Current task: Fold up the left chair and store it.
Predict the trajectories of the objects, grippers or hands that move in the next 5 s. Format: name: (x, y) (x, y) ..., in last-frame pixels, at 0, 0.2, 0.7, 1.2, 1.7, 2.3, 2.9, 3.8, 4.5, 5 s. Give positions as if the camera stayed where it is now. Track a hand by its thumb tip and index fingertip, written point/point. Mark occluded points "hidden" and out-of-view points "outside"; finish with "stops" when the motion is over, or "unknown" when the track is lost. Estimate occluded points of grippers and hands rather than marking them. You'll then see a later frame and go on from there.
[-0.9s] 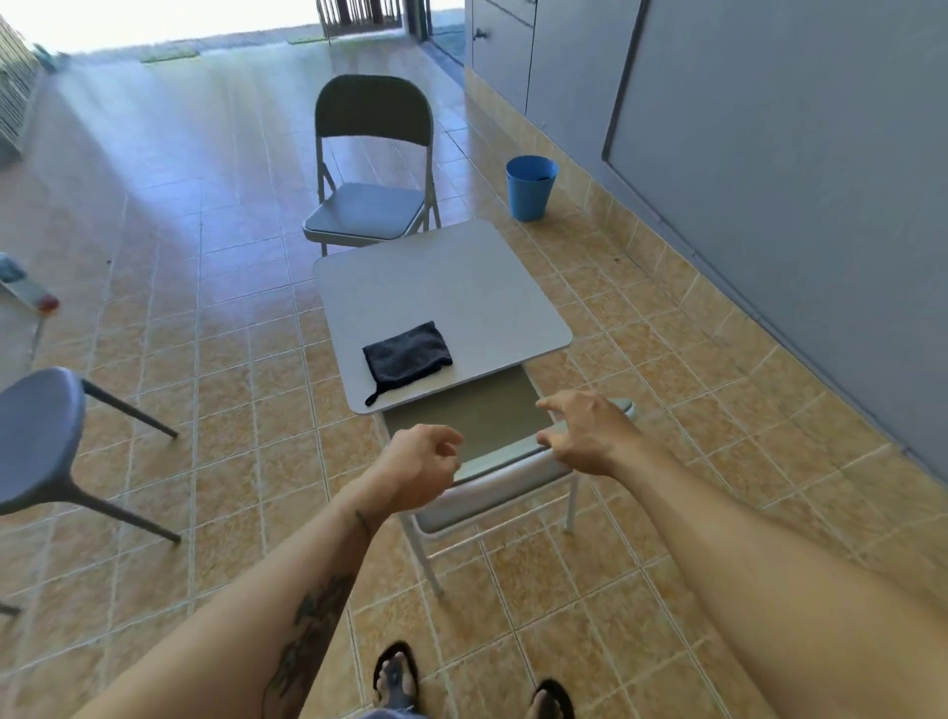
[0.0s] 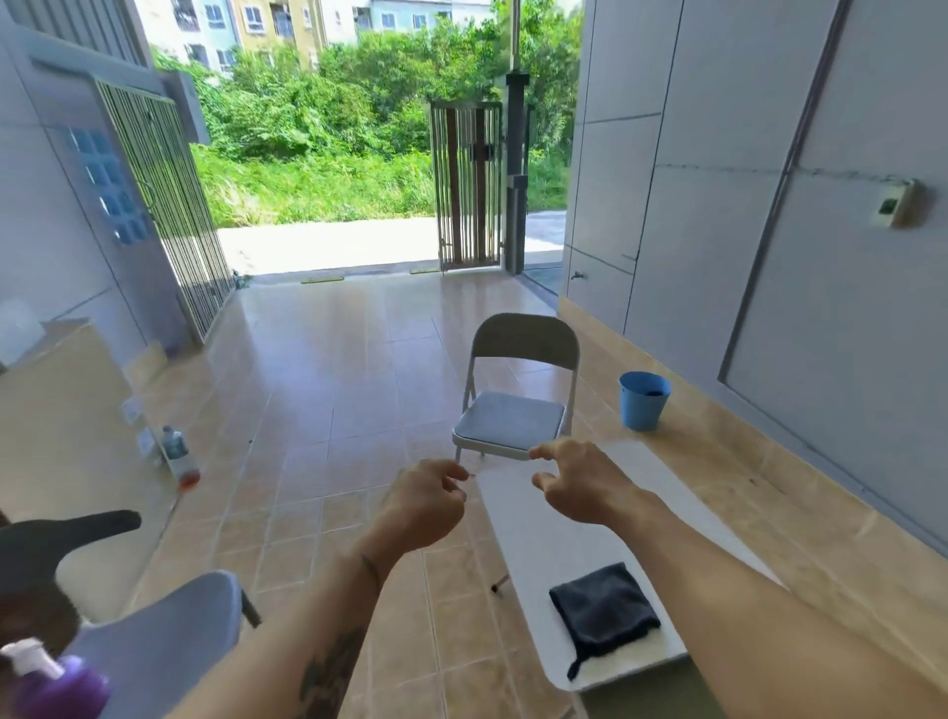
grey metal folding chair: (518, 394) (518, 394) (518, 394) (518, 394) (518, 394) (518, 394) (512, 397) (525, 402) (526, 414) (532, 414)
left hand: (457, 485)/(471, 473) (409, 425)/(422, 413) (386, 322)/(393, 318) (382, 279)/(390, 277) (428, 265)/(438, 265) (506, 281)/(515, 285) (515, 311)/(523, 316) (516, 311)/(521, 317) (508, 320)/(520, 324) (519, 323)/(526, 327)
right hand: (537, 474)/(530, 451) (479, 416)/(476, 398) (456, 319)/(456, 313) (432, 286)/(439, 282) (468, 288)/(479, 288) (503, 304)/(515, 310) (495, 303)/(502, 318) (491, 313)/(501, 320) (486, 324)/(503, 331) (491, 317)/(497, 327)

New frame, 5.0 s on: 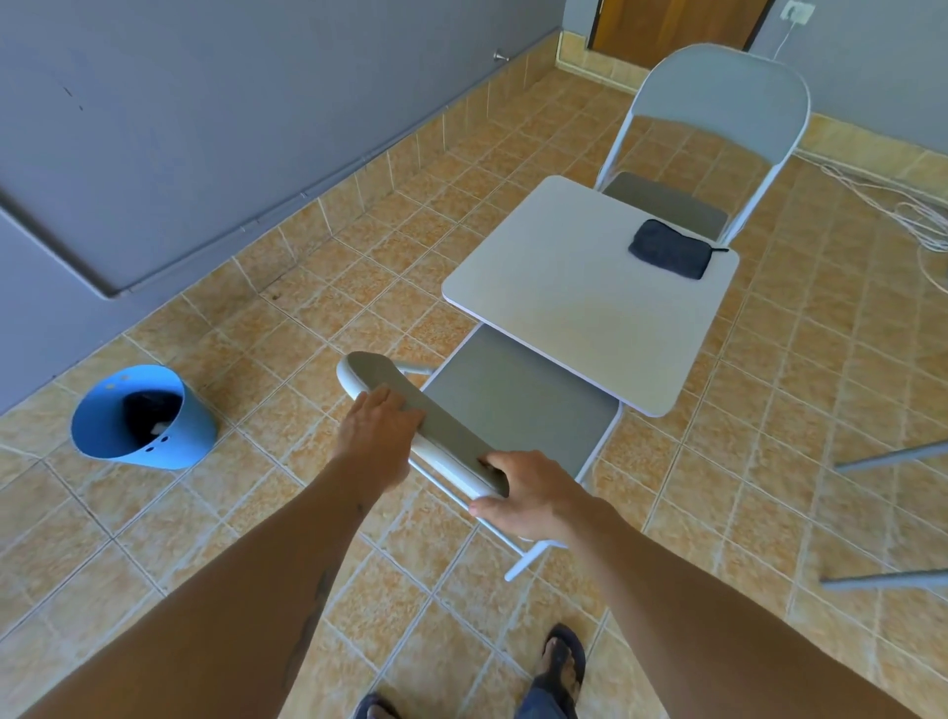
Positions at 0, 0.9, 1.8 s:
grey metal folding chair: (481, 422) (482, 437) (488, 450)
right hand: (468, 503)/(477, 474) (470, 512)/(482, 472) (476, 482)/(481, 460)

